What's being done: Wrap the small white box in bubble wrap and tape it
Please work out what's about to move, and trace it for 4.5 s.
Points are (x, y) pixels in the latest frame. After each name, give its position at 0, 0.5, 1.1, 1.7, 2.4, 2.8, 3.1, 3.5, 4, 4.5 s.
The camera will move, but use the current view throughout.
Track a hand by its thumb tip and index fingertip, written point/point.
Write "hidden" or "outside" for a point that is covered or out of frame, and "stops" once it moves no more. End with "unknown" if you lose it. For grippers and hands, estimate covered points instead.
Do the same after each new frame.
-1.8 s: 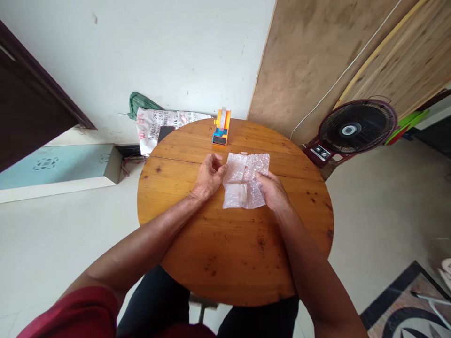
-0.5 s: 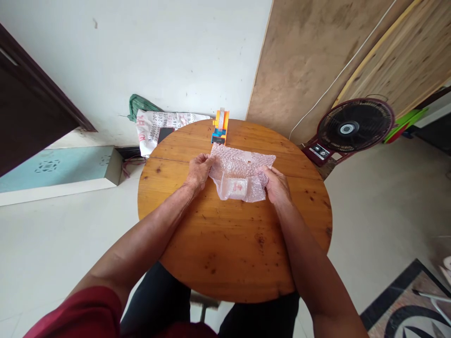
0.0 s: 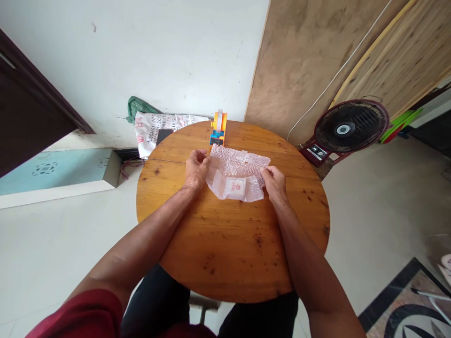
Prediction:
bubble wrap sheet: (237, 174) (237, 175) (236, 175) (232, 191) (232, 189) (232, 190) (229, 188) (228, 190) (223, 190) (224, 190)
left hand: (212, 158)/(207, 153) (225, 167)/(225, 165) (231, 171)/(222, 180) (233, 235)/(246, 236) (232, 174)/(235, 161) (233, 169)/(236, 161) (233, 167)/(239, 164) stops
right hand: (262, 169)/(260, 172) (261, 169)/(261, 171) (261, 170)/(261, 173) (261, 170)/(261, 173) (261, 172)/(260, 175) (262, 177)/(261, 171) (260, 178)/(256, 177) (254, 177)/(251, 177) (237, 189)/(226, 183) (238, 194)/(236, 180)

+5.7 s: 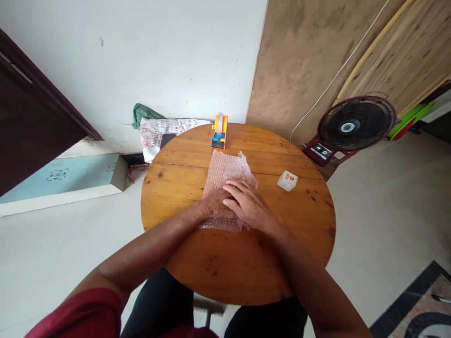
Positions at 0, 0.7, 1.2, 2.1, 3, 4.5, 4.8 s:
small white box: (288, 181) (288, 181) (288, 181) (288, 181) (288, 181) (286, 182) (274, 178)
right hand: (228, 197)/(222, 188) (242, 187)/(244, 172) (244, 190)/(249, 172) (250, 195)/(253, 177) (261, 190)/(256, 183) (286, 184)/(286, 178) (274, 182)/(271, 169)

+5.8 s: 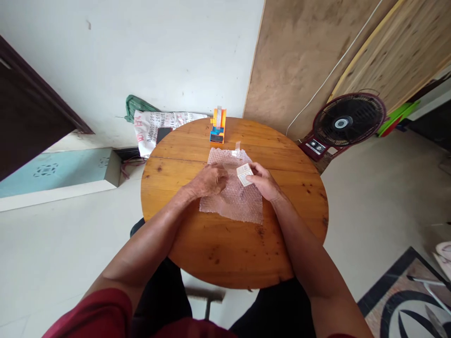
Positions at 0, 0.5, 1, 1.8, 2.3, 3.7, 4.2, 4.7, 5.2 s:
bubble wrap sheet: (231, 186) (229, 186) (229, 185) (228, 186) (228, 186) (240, 175) (236, 172) stops
small white box: (245, 175) (234, 181) stops
left hand: (221, 182)/(225, 185) (220, 179)/(224, 184) (220, 178)/(224, 183) (220, 178)/(224, 183) (219, 178)/(225, 182) (230, 178)/(229, 179) (235, 178)/(232, 178) (243, 179)/(228, 180) (242, 179)/(228, 180)
right hand: (246, 177)/(245, 168) (238, 192)/(233, 172) (241, 191)/(235, 179) (241, 192)/(234, 179) (242, 191)/(234, 180) (260, 167)/(246, 163) (243, 178)/(245, 180) (243, 177)/(245, 179) (244, 174)/(250, 179)

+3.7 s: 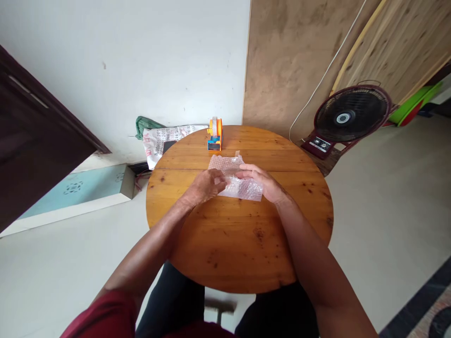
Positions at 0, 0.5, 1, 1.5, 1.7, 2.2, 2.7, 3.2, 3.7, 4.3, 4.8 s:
bubble wrap sheet: (234, 179) (231, 177) (231, 177) (231, 176) (231, 177) (231, 177) (226, 174) (225, 176) (225, 176) (230, 174) (234, 172)
left hand: (226, 183)/(225, 184) (230, 182)/(228, 183) (236, 183)/(223, 185) (235, 183)/(223, 185) (233, 182)/(224, 184) (232, 183)/(224, 185) (230, 183)/(224, 185) (213, 176)/(211, 173) (220, 184)/(209, 184) (221, 179)/(218, 182) (228, 181)/(227, 185)
right hand: (251, 170)/(239, 168) (238, 182)/(240, 183) (238, 181)/(241, 183) (240, 179)/(246, 183) (239, 177)/(245, 182) (241, 179)/(245, 181) (229, 188)/(228, 193) (230, 188)/(229, 192) (230, 188)/(230, 190) (233, 190)/(225, 189) (233, 189)/(229, 187)

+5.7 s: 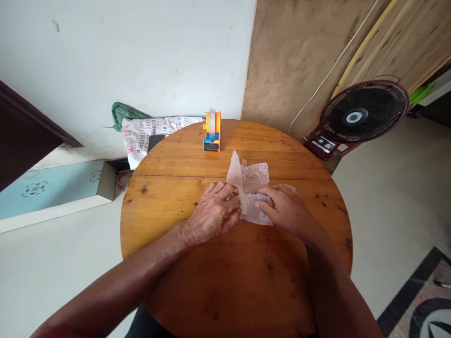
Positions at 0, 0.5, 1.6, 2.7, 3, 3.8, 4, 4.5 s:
bubble wrap sheet: (250, 190) (250, 189) (249, 190) (244, 187) (241, 185) stops
right hand: (258, 202)/(260, 202) (257, 198)/(259, 202) (256, 197)/(262, 200) (248, 193)/(255, 193) (247, 195)/(249, 188) (249, 204)/(244, 183) (248, 205)/(242, 182) (253, 199)/(249, 183)

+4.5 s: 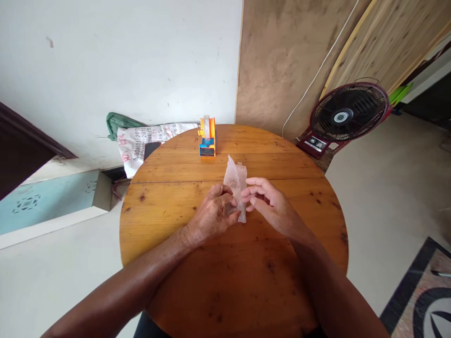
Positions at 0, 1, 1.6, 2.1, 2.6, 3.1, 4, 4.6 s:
right hand: (249, 199)/(245, 184) (249, 167)/(238, 161) (246, 167)/(238, 164) (244, 163)/(242, 165) (240, 170)/(237, 174) (240, 169)/(239, 170) (237, 167)/(240, 169) (241, 167)/(249, 172)

